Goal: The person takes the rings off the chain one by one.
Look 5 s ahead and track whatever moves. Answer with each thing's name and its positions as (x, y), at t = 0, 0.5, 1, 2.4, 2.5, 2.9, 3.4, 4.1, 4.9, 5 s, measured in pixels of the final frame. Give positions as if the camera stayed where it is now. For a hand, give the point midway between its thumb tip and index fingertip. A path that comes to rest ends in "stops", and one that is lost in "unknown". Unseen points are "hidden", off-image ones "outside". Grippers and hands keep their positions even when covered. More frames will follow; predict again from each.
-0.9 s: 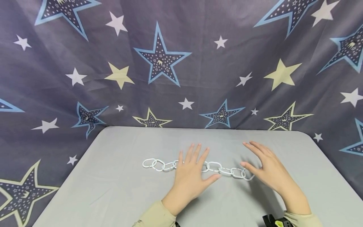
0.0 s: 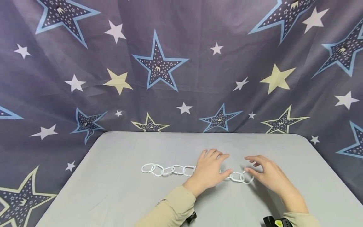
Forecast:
white plastic ring: (247, 177) (247, 177) (246, 177) (245, 173) (245, 172) (243, 169) (241, 167) (234, 169) (237, 170) (237, 170)
left hand: (227, 161) (230, 165) (231, 170) (231, 174) (231, 173) (232, 170) (228, 167) (224, 167) (226, 169) (227, 169)
right hand: (241, 163) (241, 168) (242, 173) (244, 168) (244, 168) (243, 165) (240, 163) (234, 165) stops

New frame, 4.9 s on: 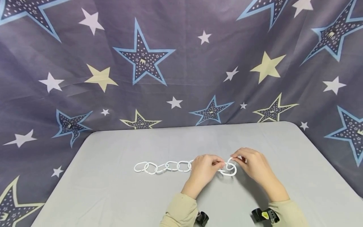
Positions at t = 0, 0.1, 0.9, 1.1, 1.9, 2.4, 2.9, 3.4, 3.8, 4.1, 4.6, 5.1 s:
white plastic ring: (231, 163) (231, 163) (230, 158) (231, 154) (233, 140) (237, 138) stops
right hand: (228, 158) (228, 158) (230, 153) (233, 149) (237, 137) (241, 135) (241, 137) (241, 138) (241, 138) (241, 137) (245, 137) (243, 146)

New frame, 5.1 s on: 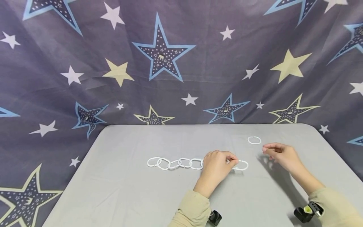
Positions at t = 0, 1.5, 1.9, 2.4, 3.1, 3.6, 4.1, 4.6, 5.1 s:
white plastic ring: (240, 165) (235, 156) (233, 156) (233, 155) (226, 153) (221, 153) (218, 158) (219, 161) (219, 165)
white plastic ring: hidden (228, 165) (228, 165) (227, 164) (226, 162) (225, 158) (226, 156) (226, 157) (225, 160)
left hand: (234, 160) (226, 150) (225, 150) (225, 150) (219, 147) (212, 147) (210, 152) (212, 155) (213, 158)
right hand: (259, 147) (229, 169) (223, 169) (221, 168) (224, 162) (225, 156) (226, 154) (226, 154) (224, 157)

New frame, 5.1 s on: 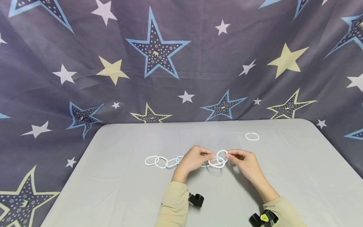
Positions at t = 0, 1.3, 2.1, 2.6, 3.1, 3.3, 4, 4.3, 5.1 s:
white plastic ring: (217, 162) (213, 153) (221, 142) (225, 138) (229, 135) stops
white plastic ring chain: (178, 161) (176, 162) (179, 161) (174, 162) (180, 160) (179, 161) (172, 161) (166, 162) (179, 161)
left hand: (211, 155) (206, 146) (214, 135) (218, 132) (222, 132) (223, 133) (217, 133) (217, 134) (215, 154)

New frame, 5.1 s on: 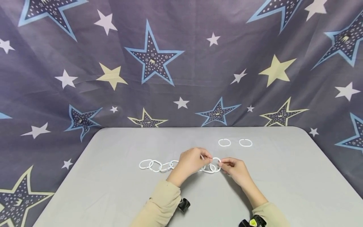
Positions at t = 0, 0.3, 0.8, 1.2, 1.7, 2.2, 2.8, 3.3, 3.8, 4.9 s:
white plastic ring: (216, 165) (215, 165) (215, 164) (216, 164) (214, 165) (214, 165) (214, 166) (215, 166) (215, 166) (224, 160)
left hand: (208, 159) (205, 167) (205, 171) (206, 171) (204, 166) (203, 164) stops
right hand: (215, 162) (215, 163) (215, 162) (215, 163) (214, 163) (215, 162) (215, 161) (215, 162) (216, 162) (225, 155)

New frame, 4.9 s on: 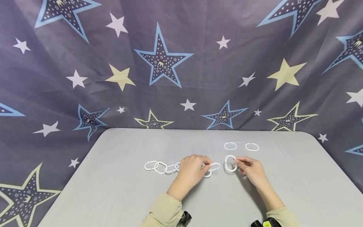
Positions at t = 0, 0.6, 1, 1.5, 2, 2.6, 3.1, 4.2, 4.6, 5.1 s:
white plastic ring: (230, 163) (245, 160) (252, 157) (253, 157) (254, 157) (254, 157) hidden (254, 157) stops
white plastic ring chain: (178, 167) (177, 167) (177, 167) (177, 167) (177, 167) (175, 168) (170, 168) (188, 169) (186, 169) (185, 168)
left hand: (208, 165) (207, 164) (207, 164) (208, 164) (207, 163) (204, 161) (202, 162) (193, 161) (190, 160) (189, 159)
right hand: (231, 159) (244, 154) (248, 151) (246, 152) (247, 152) (247, 151) (237, 154) (198, 164) (191, 166) (190, 167)

